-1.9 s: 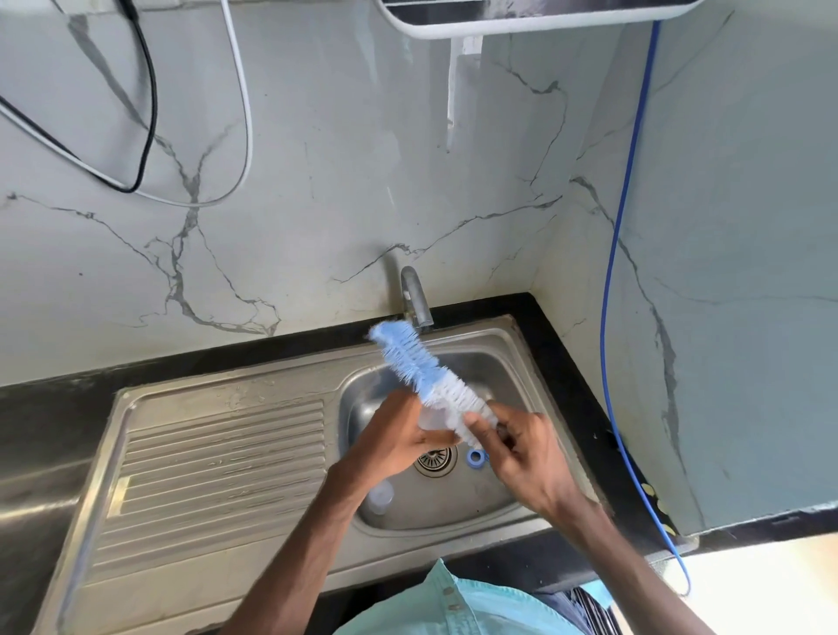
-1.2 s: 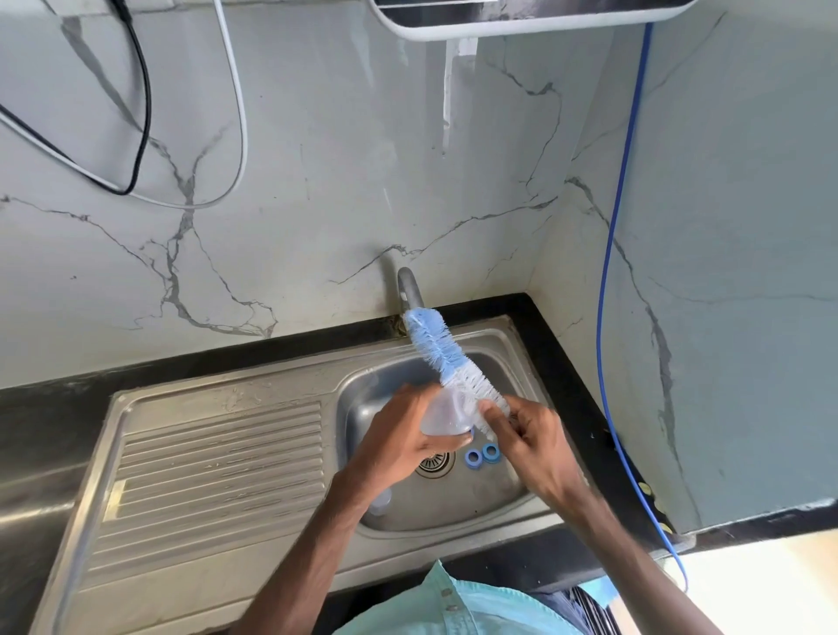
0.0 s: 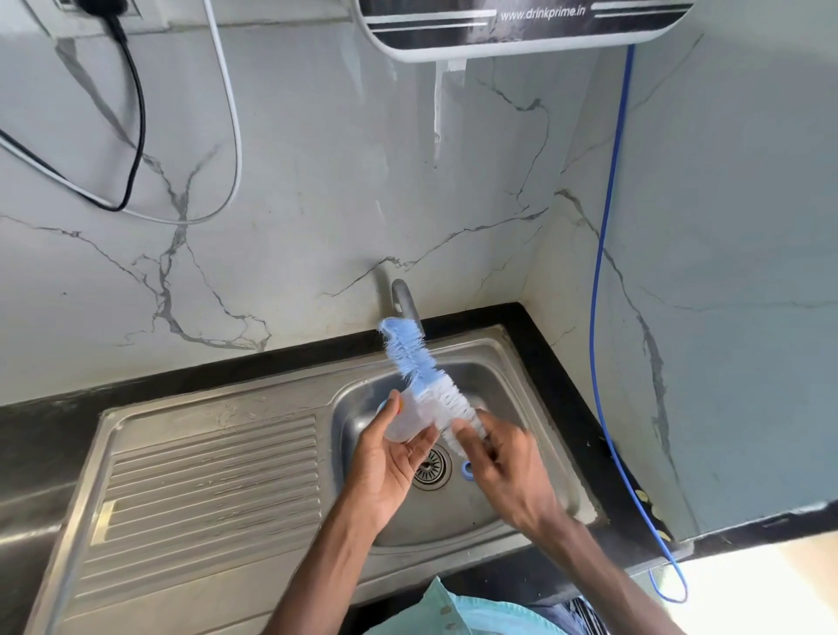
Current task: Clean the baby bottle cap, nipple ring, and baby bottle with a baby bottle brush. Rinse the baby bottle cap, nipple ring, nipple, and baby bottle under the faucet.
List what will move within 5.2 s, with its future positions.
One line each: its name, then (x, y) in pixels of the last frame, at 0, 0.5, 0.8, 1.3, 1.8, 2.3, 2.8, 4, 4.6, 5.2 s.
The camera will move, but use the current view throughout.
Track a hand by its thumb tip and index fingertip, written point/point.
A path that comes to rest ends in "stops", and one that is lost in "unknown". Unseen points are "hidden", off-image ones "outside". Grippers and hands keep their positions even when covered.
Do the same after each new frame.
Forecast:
blue and white bottle brush: (436, 390) (453, 384) (443, 387) (458, 411) (443, 433) (462, 445) (460, 443) (551, 373) (560, 373) (558, 373)
clear baby bottle: (410, 415) (419, 409) (413, 418) (405, 442) (364, 424) (360, 430) (361, 431) (366, 437) stops
left hand: (404, 393)/(420, 395) (410, 392)/(427, 396) (406, 402)/(423, 400) (405, 428)/(406, 437) (376, 437)/(359, 416) (376, 454)/(363, 427) (378, 461)/(362, 431) (413, 461)/(418, 431) (408, 475)/(408, 443) (396, 451)/(391, 427)
right hand: (461, 419)/(476, 451) (469, 412)/(490, 449) (463, 408)/(479, 444) (466, 423)/(472, 454) (455, 443)/(466, 467) (471, 452)/(475, 477) (468, 447)/(473, 471) (554, 408)/(557, 383) (542, 435)/(557, 400) (470, 460)/(462, 437)

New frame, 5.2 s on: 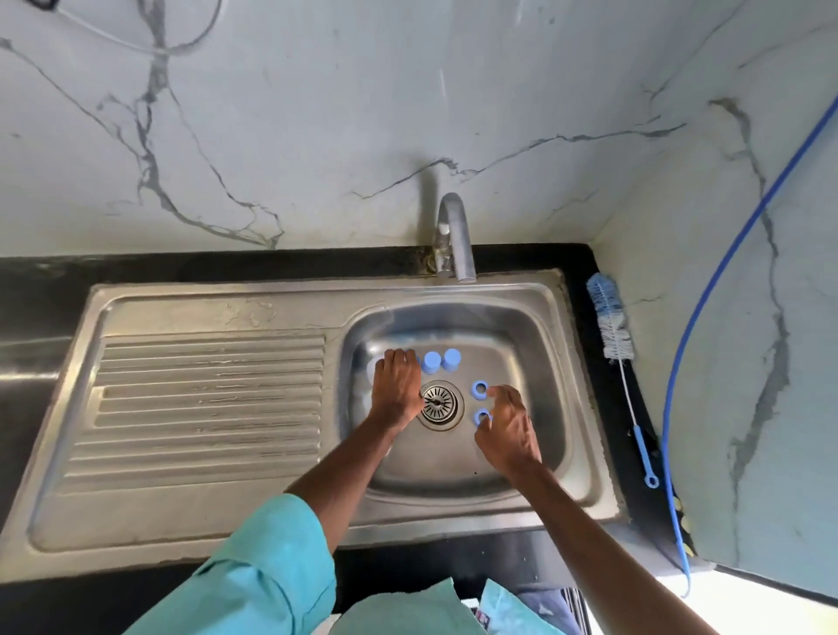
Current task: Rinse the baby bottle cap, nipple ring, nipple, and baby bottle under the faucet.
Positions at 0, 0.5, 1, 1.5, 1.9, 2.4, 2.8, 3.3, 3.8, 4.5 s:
dark blue domed bottle cap: (410, 363) (410, 363) (410, 363) (407, 363) (408, 349) (403, 358) (442, 379) (462, 313) (441, 317) (454, 315)
left hand: (410, 393)/(408, 366) (406, 371)/(414, 350) (399, 376)/(405, 356) (404, 375)/(405, 352) (408, 366)/(403, 342) (407, 370)/(395, 349) (448, 399)/(427, 375) (425, 280)/(451, 256) (414, 294)/(427, 261) (454, 333)/(448, 299)
right hand: (492, 424)/(487, 396) (476, 410)/(471, 388) (469, 414)/(463, 399) (481, 428)/(477, 411) (475, 418)/(471, 401) (464, 409)/(472, 397) (432, 379)/(441, 363) (447, 327)/(465, 304) (432, 333)/(446, 305) (445, 311)/(465, 302)

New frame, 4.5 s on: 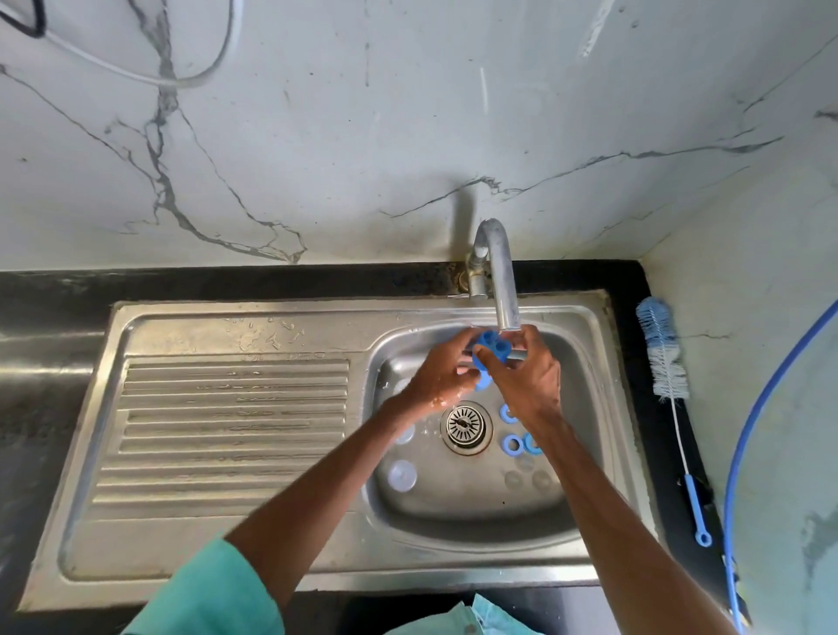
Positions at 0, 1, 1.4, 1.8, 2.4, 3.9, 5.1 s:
dark blue domed bottle cap: (490, 350) (506, 339) (484, 340) (497, 339) (493, 335) (492, 338) (490, 357)
left hand: (490, 371)/(483, 331) (516, 341)/(506, 315) (488, 361)/(486, 335) (506, 360)/(498, 333) (494, 338)/(483, 305) (484, 358)/(478, 326) (467, 324)/(461, 304)
right hand: (481, 349)/(503, 338) (510, 325)/(501, 348) (485, 357)/(486, 347) (497, 356)/(501, 347) (505, 332)/(492, 345) (503, 332)/(487, 344) (497, 348)/(488, 363)

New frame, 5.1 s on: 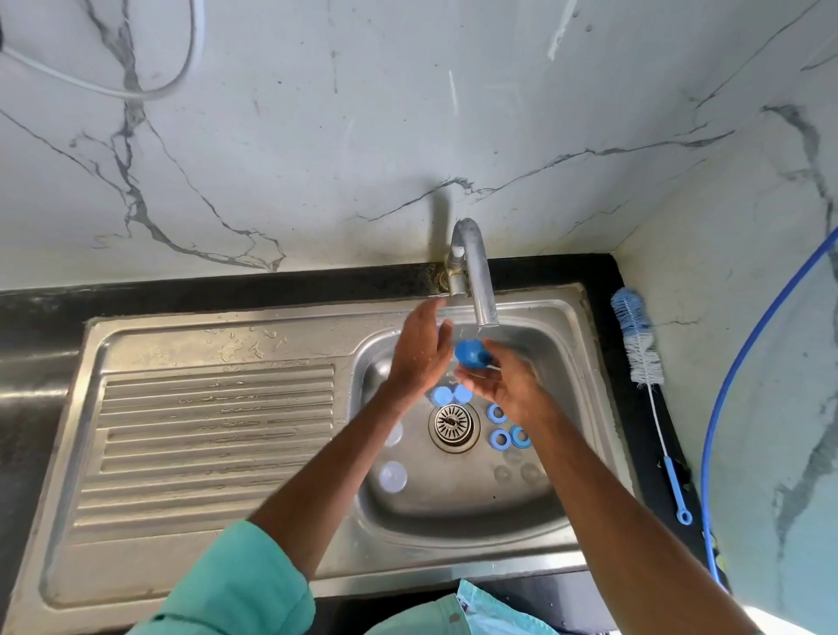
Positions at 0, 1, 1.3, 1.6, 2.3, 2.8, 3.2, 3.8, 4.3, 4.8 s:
dark blue domed bottle cap: (473, 354) (462, 370) (425, 369) (363, 396) (215, 393) (168, 414) stops
light blue flat-topped bottle cap: (443, 394) (443, 394) (443, 394) (443, 394) (443, 394) (443, 394) (443, 394) (443, 394) (437, 396) (465, 356)
left hand: (449, 323)/(442, 303) (453, 335)/(453, 322) (440, 404)/(425, 360) (382, 409)/(362, 379) (227, 399)/(203, 390) (180, 416)/(152, 416) (233, 419)/(167, 416) (430, 447)/(437, 421) (418, 422)/(425, 405) (442, 331)/(450, 296)
right hand: (479, 344)/(471, 360) (470, 362)/(444, 383) (438, 363)/(408, 389) (381, 374)/(364, 415) (326, 421)/(325, 430) (311, 433)/(310, 440) (336, 434)/(333, 442) (476, 435)/(473, 418) (448, 404)/(441, 385) (479, 371)/(474, 349)

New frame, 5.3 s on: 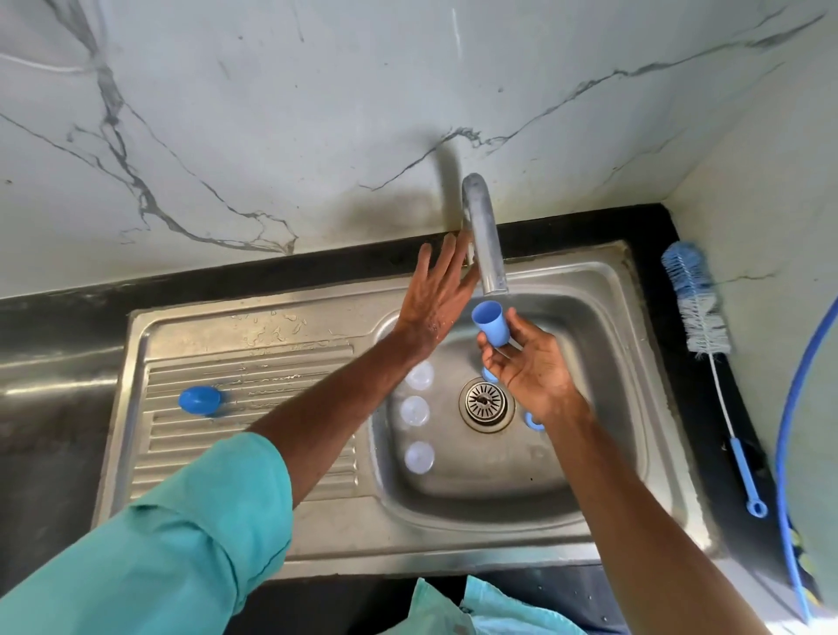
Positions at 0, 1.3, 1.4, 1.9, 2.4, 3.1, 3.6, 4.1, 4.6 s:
light blue flat-topped bottle cap: (491, 322) (473, 316) (468, 319) (474, 314) (494, 315) (486, 315) (476, 317) (483, 318) (497, 314)
left hand: (454, 289)/(470, 253) (494, 327)/(482, 307) (490, 331)/(482, 309) (493, 327)/(478, 298) (495, 292)/(492, 297) (482, 313)/(482, 304) (474, 336)/(479, 314) (485, 343)/(484, 322) (456, 342)/(452, 319)
right hand: (506, 314)/(485, 322) (497, 310)/(495, 307) (482, 313)/(481, 317) (493, 290)/(474, 309) (496, 303)/(467, 314) (489, 308)/(472, 319) (464, 319)/(473, 314) (465, 321)/(479, 325) (480, 324)/(491, 311)

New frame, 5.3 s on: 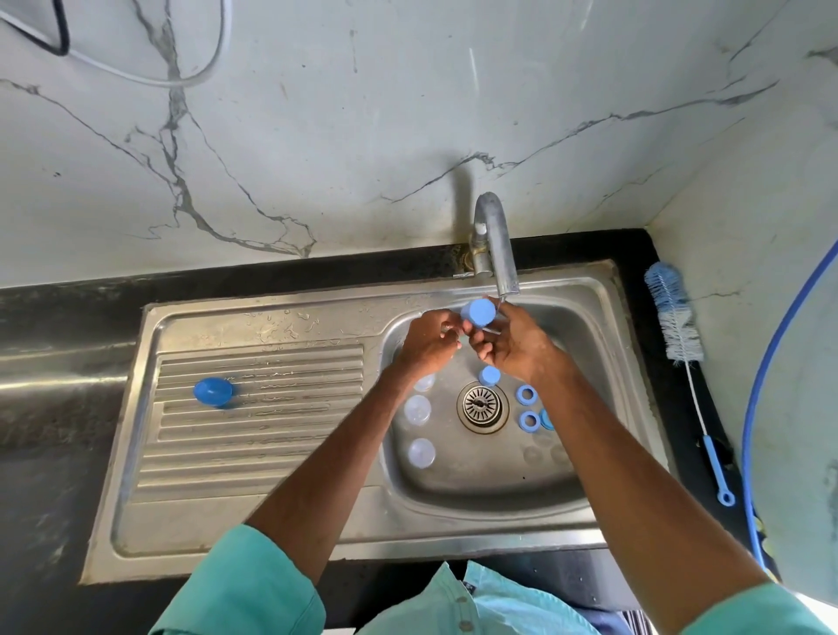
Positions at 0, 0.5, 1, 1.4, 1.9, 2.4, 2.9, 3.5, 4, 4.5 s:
light blue flat-topped bottle cap: (479, 312) (486, 321) (495, 317) (494, 311) (483, 322) (478, 332) (476, 393) (328, 401) (229, 397) (228, 396)
left hand: (456, 337)/(462, 330) (443, 337)/(456, 327) (452, 300)/(441, 283) (458, 305)/(457, 291) (467, 290)/(485, 276) (489, 356)/(465, 319) (500, 405)/(477, 374) (299, 457)/(282, 439) (243, 459)/(238, 438) (293, 447)/(297, 428)
right hand: (486, 301)/(470, 318) (478, 334)/(492, 309) (487, 325)/(504, 305) (481, 319)/(500, 307) (490, 307)/(479, 320) (491, 320)/(461, 337) (465, 382)/(470, 378) (320, 416)/(337, 392) (230, 415)/(243, 393) (334, 404)/(337, 379)

